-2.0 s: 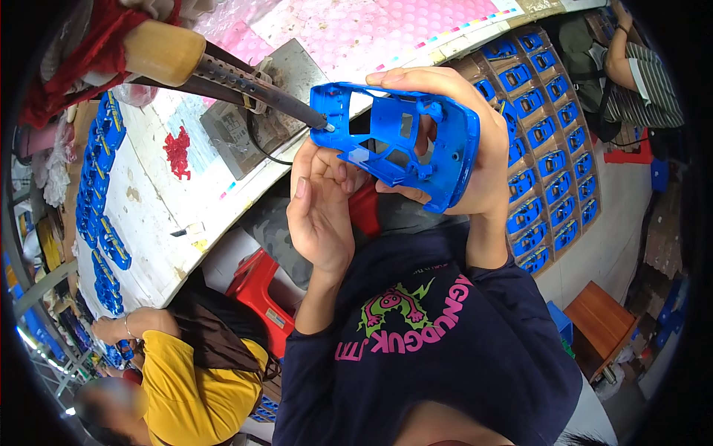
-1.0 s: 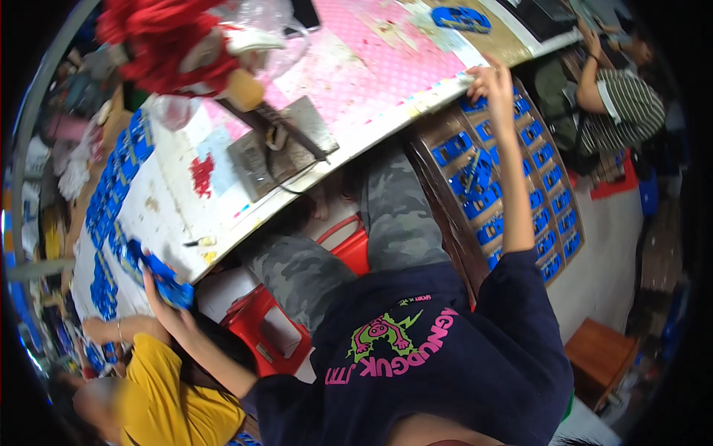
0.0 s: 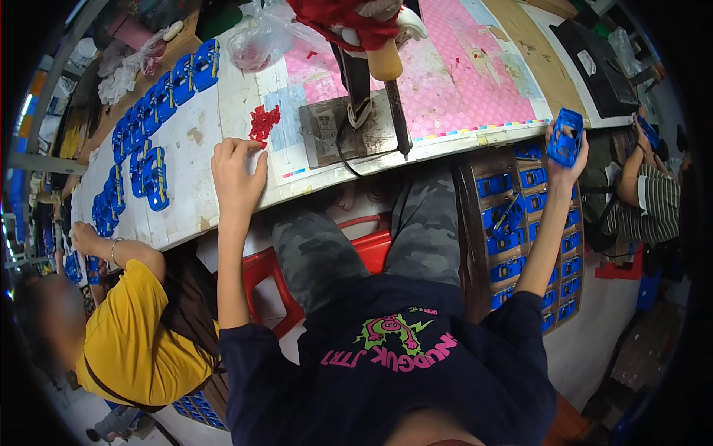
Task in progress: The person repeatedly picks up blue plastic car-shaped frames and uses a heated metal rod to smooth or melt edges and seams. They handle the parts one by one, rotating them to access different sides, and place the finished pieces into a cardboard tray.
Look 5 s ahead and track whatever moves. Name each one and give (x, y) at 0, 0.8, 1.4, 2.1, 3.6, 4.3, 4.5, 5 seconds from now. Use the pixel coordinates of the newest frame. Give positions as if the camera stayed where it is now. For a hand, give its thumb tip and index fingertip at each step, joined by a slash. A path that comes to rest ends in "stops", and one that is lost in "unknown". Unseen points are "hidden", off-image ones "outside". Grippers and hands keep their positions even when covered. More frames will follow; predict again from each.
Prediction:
blue toy car shell: (565, 137) (440, 301) (444, 317) (442, 325) (395, 304) (392, 307) (391, 311) (392, 314)
small red plastic tail light: hidden (412, 282) (418, 304) (413, 320) hidden hidden hidden hidden
left hand: (258, 155)/(255, 149) (398, 284)/(398, 277) (404, 311)/(408, 300) (400, 319)/(407, 306) (351, 294)/(340, 270) (351, 296)/(351, 282) (347, 301)/(348, 288) (349, 308)/(349, 295)
right hand: (582, 131)/(563, 119) (451, 338)/(434, 265) (449, 354)/(431, 290) (452, 355)/(428, 299) (406, 344)/(395, 295) (402, 345)/(391, 298) (400, 348)/(390, 305) (401, 351)/(389, 310)

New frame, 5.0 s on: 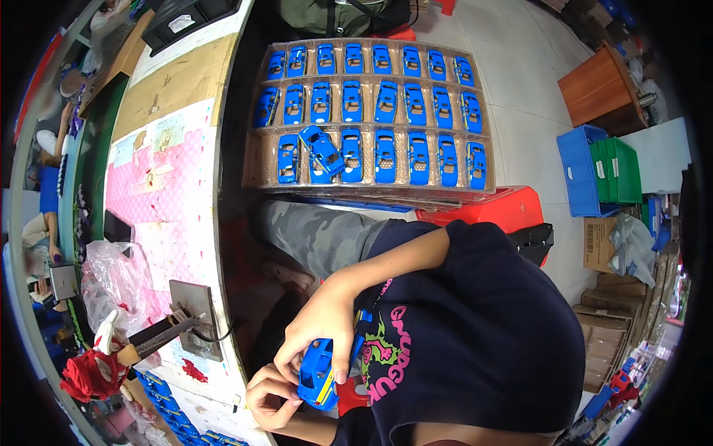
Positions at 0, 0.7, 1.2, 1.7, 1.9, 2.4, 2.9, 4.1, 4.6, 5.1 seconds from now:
blue toy car shell: (324, 368) (322, 363) (326, 357) (332, 340) (331, 339) (324, 346) (328, 325) (328, 328) (327, 329) (322, 330)
left hand: (304, 398)/(294, 394) (303, 390)/(291, 386) (310, 385)/(298, 369) (314, 366)/(290, 345) (326, 371)/(292, 361) (329, 379)/(309, 368) (326, 344)/(298, 343) (319, 341)/(300, 344) (319, 344)/(300, 341) (322, 344)/(284, 341)
right hand: (350, 385)/(305, 381) (350, 379)/(305, 374) (360, 359)/(308, 365) (363, 319)/(313, 348) (360, 310)/(314, 348) (343, 336)/(312, 354) (334, 305)/(298, 327) (325, 308)/(306, 339) (324, 311)/(306, 340) (333, 309)/(301, 331)

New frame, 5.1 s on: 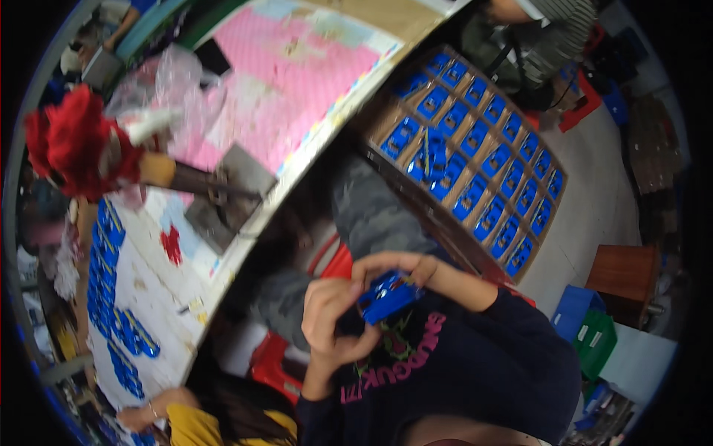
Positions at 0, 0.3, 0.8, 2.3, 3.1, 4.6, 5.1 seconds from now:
blue toy car shell: (390, 297) (393, 299) (389, 297) (302, 173) (305, 187) (293, 187) (306, 189)
left hand: (374, 309)/(358, 286) (375, 310)/(347, 309) (369, 310)/(360, 301) (266, 238)/(275, 214) (252, 234)/(271, 203) unknown
right hand: (424, 283)/(349, 285) (433, 286)/(355, 290) (426, 281)/(352, 287) (296, 202)/(304, 154) (289, 236)/(287, 147) (286, 227)/(287, 152) (289, 234)/(284, 150)

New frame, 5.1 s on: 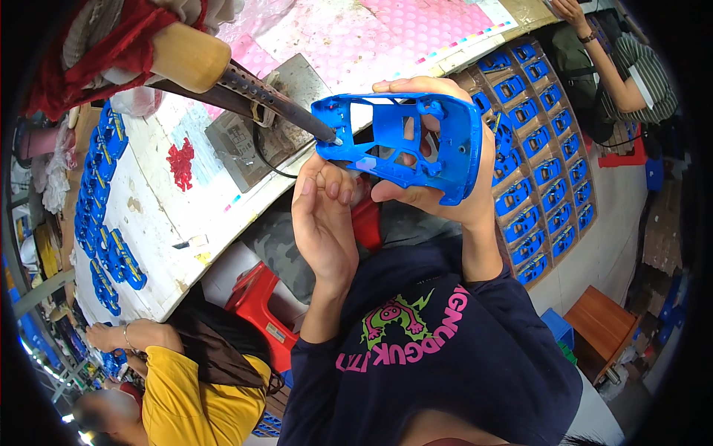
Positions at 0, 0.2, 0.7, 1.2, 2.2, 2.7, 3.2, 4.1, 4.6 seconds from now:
blue toy car shell: (397, 144) (397, 143) (397, 143) (397, 145) (384, 253) (156, 253) (119, 230) (125, 262) (125, 262)
blue toy car shell: hidden hidden hidden hidden outside outside outside (530, 62) (488, 315)
left hand: (299, 181)/(330, 145) (303, 177)/(334, 145) (301, 179)/(330, 144) (301, 178)/(332, 145) (372, 268)/(359, 230) (147, 253)/(135, 239) (133, 212)/(110, 213) (167, 147)/(164, 146) (417, 297)/(416, 300)
right hand: (367, 200)/(399, 88) (365, 196)/(399, 90) (366, 203)/(399, 85) (367, 195)/(400, 92) (400, 281)/(407, 236) (512, 14)/(517, 3) outside (553, 45)/(512, 25) (533, 306)/(449, 269)

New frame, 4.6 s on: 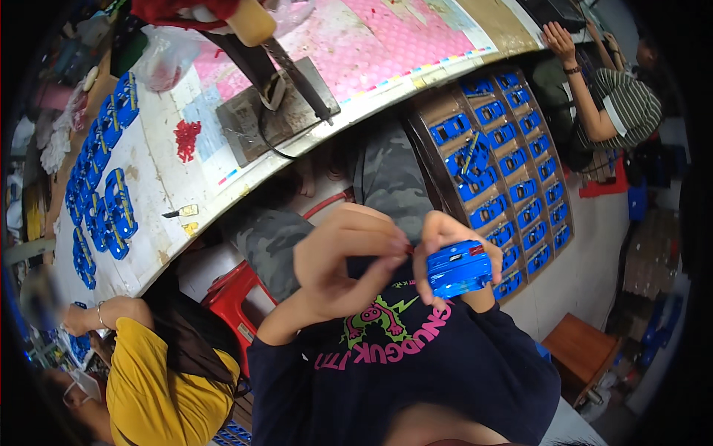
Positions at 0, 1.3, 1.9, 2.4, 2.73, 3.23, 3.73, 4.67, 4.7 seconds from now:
blue toy car shell: (459, 269) (444, 292) (450, 241) (465, 41) (459, 54) stops
small knife with taped handle: (180, 212) (180, 212) (180, 212) (180, 212) (180, 212) (178, 207) (202, 225) (232, 227) (235, 226)
small red plastic tail light: (405, 250) (407, 303) (396, 286) (287, 279) (231, 272) (176, 261) (187, 240) (212, 202) (213, 200)
left hand: (392, 254)/(390, 246) (407, 309)/(420, 285) (383, 288)/(385, 283) (335, 269)/(331, 262) (253, 267)/(255, 254) (173, 266)/(172, 257) (205, 227)/(206, 221) (211, 210)/(209, 213) (212, 208)/(210, 210)
right hand: (505, 283)/(421, 243) (490, 303)/(401, 269) (493, 243)/(428, 209) (464, 49)/(473, 29) (329, 220)/(325, 219) (195, 209)/(196, 205) (210, 226)/(213, 218) (254, 215)/(255, 223) (257, 214)/(258, 220)

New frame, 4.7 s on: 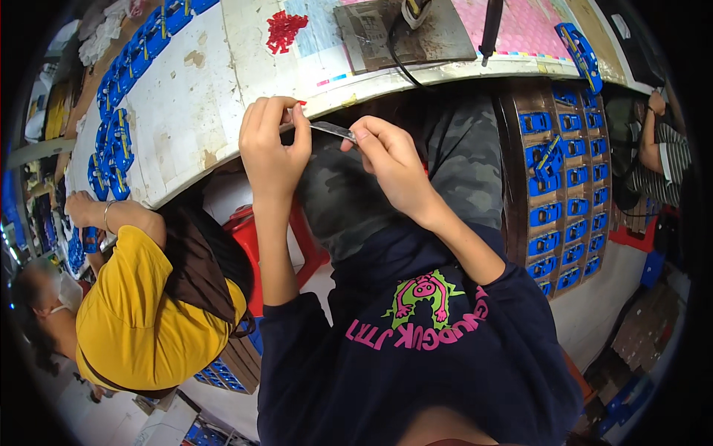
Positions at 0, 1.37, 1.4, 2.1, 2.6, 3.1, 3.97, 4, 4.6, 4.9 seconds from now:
blue toy car shell: (579, 57) (579, 57) (579, 57) (579, 57) hidden hidden (594, 57) (594, 55) (512, 262) (498, 277)
small knife with taped handle: (339, 132) (320, 115) (320, 115) (324, 111) (323, 116) (299, 101) (252, 74) stops
small red plastic tail light: (301, 103) (304, 104) (304, 104) (300, 103) (302, 102) (258, 115) (382, 160) (388, 163) (514, 229) (510, 266)
left hand: (296, 112)/(293, 114) (303, 112)/(301, 112) (303, 112)/(301, 111) (298, 110)/(295, 112) (299, 110)/(297, 111) (257, 125)/(255, 124) (374, 187)/(374, 189) (387, 188)/(389, 188) (494, 217)/(517, 220) (507, 248)/(503, 263)
right hand: (355, 132)/(350, 141) (332, 143)/(332, 138) (333, 143)/(332, 137) (325, 137)/(330, 126) (318, 141)/(325, 132) (306, 140)/(310, 127) (573, 54)/(603, 60) (572, 54)/(599, 59) (550, 264)/(480, 225) (543, 275)/(465, 249)

